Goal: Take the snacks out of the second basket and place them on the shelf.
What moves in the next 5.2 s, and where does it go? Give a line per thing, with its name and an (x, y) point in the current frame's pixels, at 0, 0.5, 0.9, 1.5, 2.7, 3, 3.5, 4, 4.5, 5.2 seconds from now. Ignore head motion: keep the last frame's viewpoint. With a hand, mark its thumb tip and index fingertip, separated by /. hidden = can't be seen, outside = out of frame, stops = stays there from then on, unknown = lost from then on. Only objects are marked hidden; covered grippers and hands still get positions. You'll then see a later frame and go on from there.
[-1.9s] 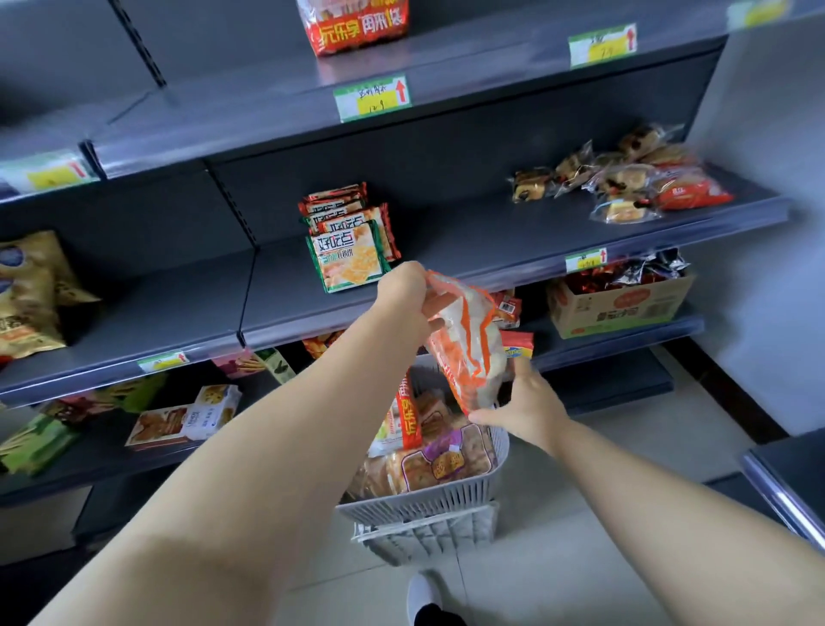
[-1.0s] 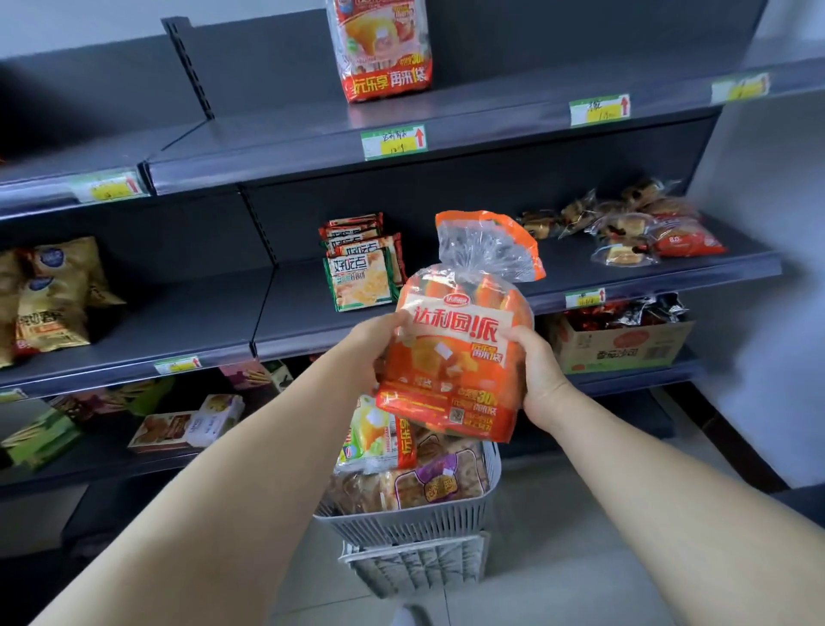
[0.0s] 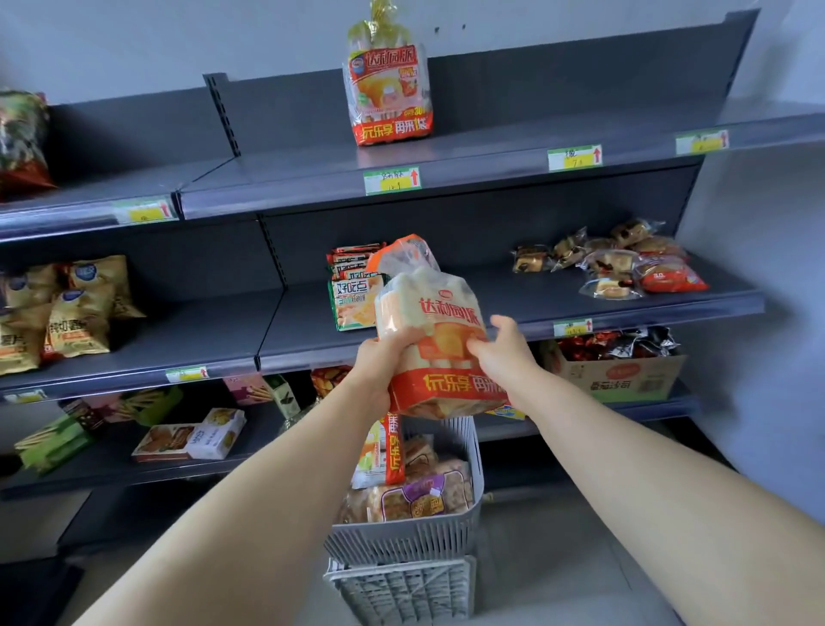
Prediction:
orange-trimmed bag of pies: (434, 338) (425, 266) (401, 118) (388, 91) (384, 85) stops
green-label pie bag with gold top: (378, 452) (378, 452) (378, 452) (378, 452) (378, 452) (378, 452) (378, 452) (378, 452) (341, 423) (339, 409)
left hand: (430, 332)/(413, 340) (392, 288)/(389, 275) (357, 129)/(348, 132) (366, 129)/(342, 114) (345, 123)/(359, 119) (324, 158)/(344, 153) (328, 324)/(335, 316) (283, 419)/(276, 417) (321, 431)/(288, 423) (326, 396)/(326, 390)
right hand: (467, 329)/(488, 319) (472, 288)/(487, 287) (444, 143)/(463, 147) (424, 120)/(437, 84) (403, 130)/(402, 114) (395, 178)/(389, 163) (412, 323)/(402, 307) (381, 412)/(374, 405) (371, 418)/(369, 409) (364, 440)/(383, 423)

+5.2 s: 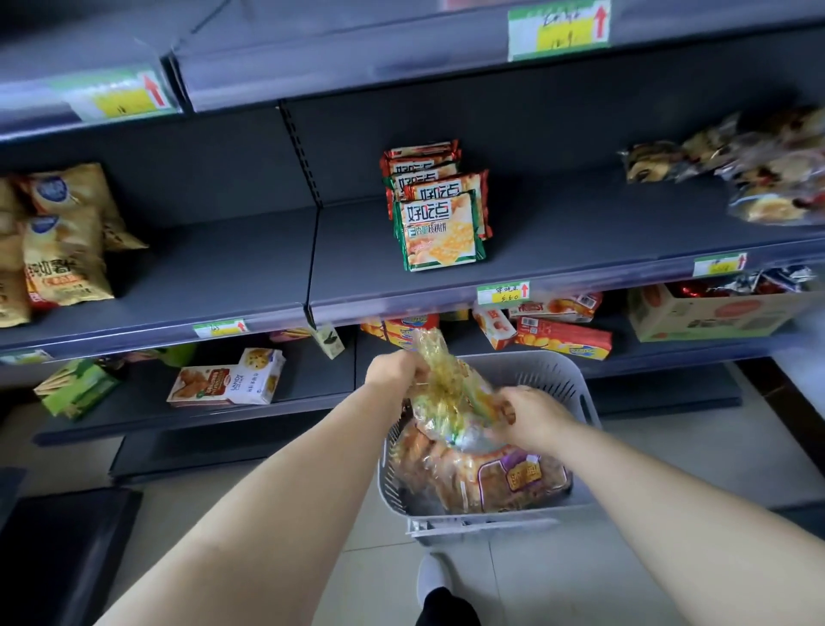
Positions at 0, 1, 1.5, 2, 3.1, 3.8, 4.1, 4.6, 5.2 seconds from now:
green-label pie bag with gold top: (456, 403) (599, 347) (585, 322) (578, 313) (685, 32) outside outside outside outside
left hand: (424, 374)/(428, 370) (605, 357)/(595, 335) (590, 349)/(553, 318) (550, 352)/(533, 333) (697, 129)/(604, 64) outside outside outside outside
right hand: (481, 432)/(492, 401) (645, 319)/(665, 337) (670, 287)/(636, 298) (672, 366)/(631, 361) (809, 109)/(778, 87) outside outside outside outside

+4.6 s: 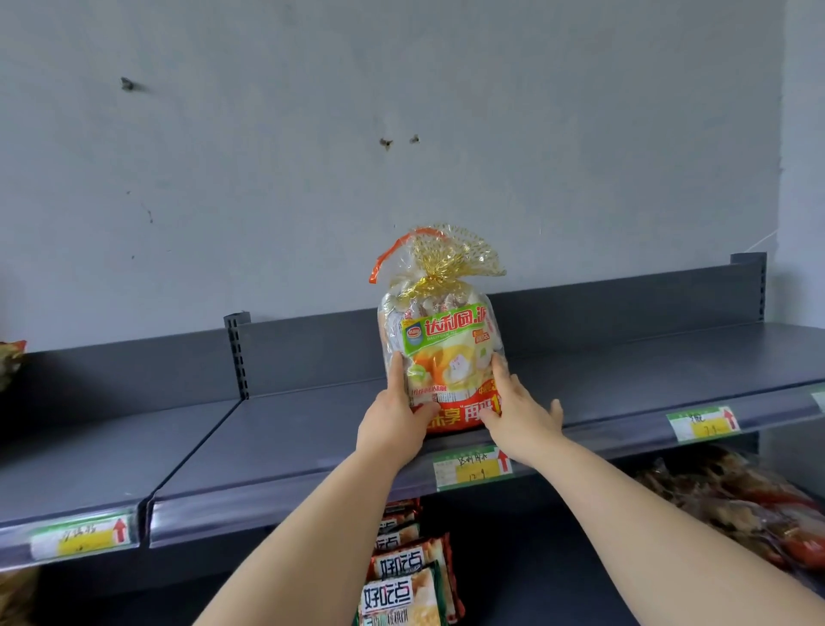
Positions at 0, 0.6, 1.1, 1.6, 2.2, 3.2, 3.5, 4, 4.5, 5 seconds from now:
green-label pie bag with gold top: (445, 355) (433, 356) (405, 386) stops
left hand: (434, 396)/(397, 345) (413, 406)/(379, 362) (388, 420)/(383, 382) outside/(419, 600) outside outside outside outside outside outside
right hand: (480, 402)/(499, 350) (473, 412)/(478, 363) (475, 457)/(469, 405) outside outside outside outside outside outside outside

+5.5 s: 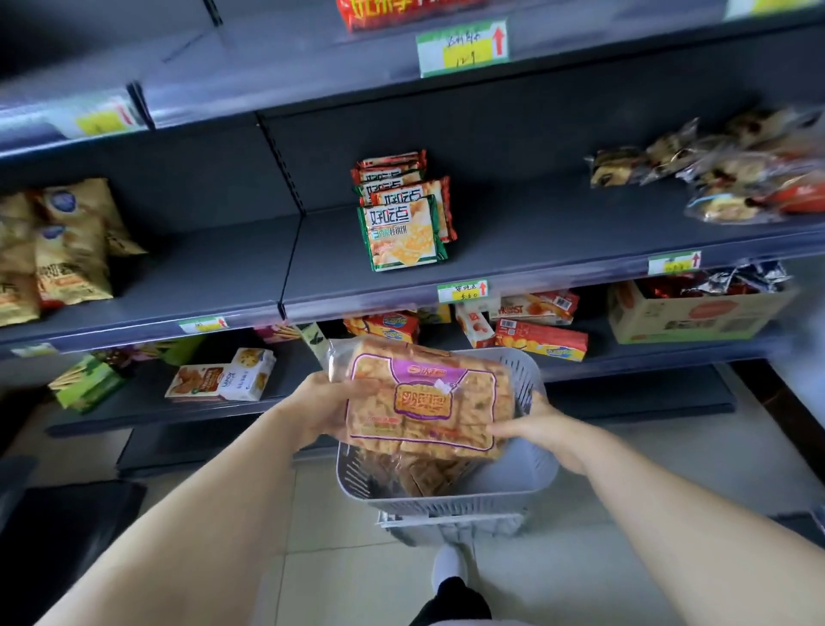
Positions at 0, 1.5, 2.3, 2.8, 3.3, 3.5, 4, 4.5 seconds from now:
purple-label sachima pack: (423, 401) (125, 463) outside (125, 449) (29, 465) (49, 431) outside outside
left hand: (382, 392)/(374, 391) (38, 454)/(64, 444) outside outside (35, 425)/(30, 416) outside outside outside
right hand: (474, 429)/(517, 395) (235, 415)/(258, 400) outside/(8, 420) (168, 405)/(173, 386) (46, 475)/(70, 404) (150, 398)/(241, 375) (54, 264)/(89, 227) outside

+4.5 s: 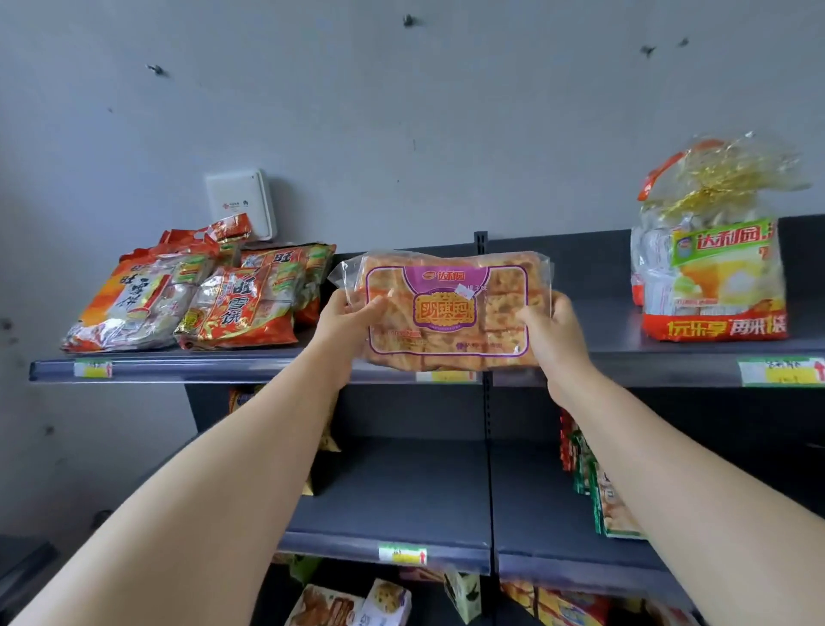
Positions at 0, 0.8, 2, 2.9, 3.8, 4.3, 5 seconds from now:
purple-label sachima pack: (445, 311) (445, 288) (447, 279) stops
left hand: (386, 297)/(377, 294) (403, 297)/(399, 288) (423, 326)/(437, 308) outside outside outside outside
right hand: (522, 311)/(526, 296) (495, 297)/(493, 294) (482, 339)/(492, 326) outside outside outside outside

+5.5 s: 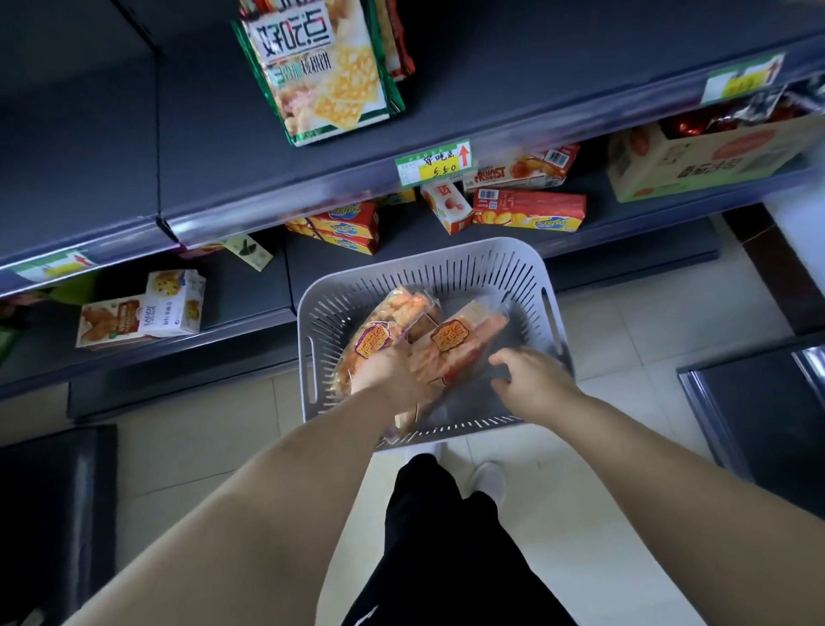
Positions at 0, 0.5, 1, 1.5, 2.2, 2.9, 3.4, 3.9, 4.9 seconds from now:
red-label sachima pack: (449, 355) (380, 365) (303, 427) (140, 499) outside hidden hidden hidden hidden
left hand: (435, 391)/(404, 348) (354, 373)/(340, 304) (201, 358)/(106, 272) (14, 555)/(32, 477) outside unknown
right hand: (493, 372)/(488, 351) (418, 383)/(405, 270) (284, 396)/(297, 334) (115, 451)/(164, 364) outside/(36, 455) unknown

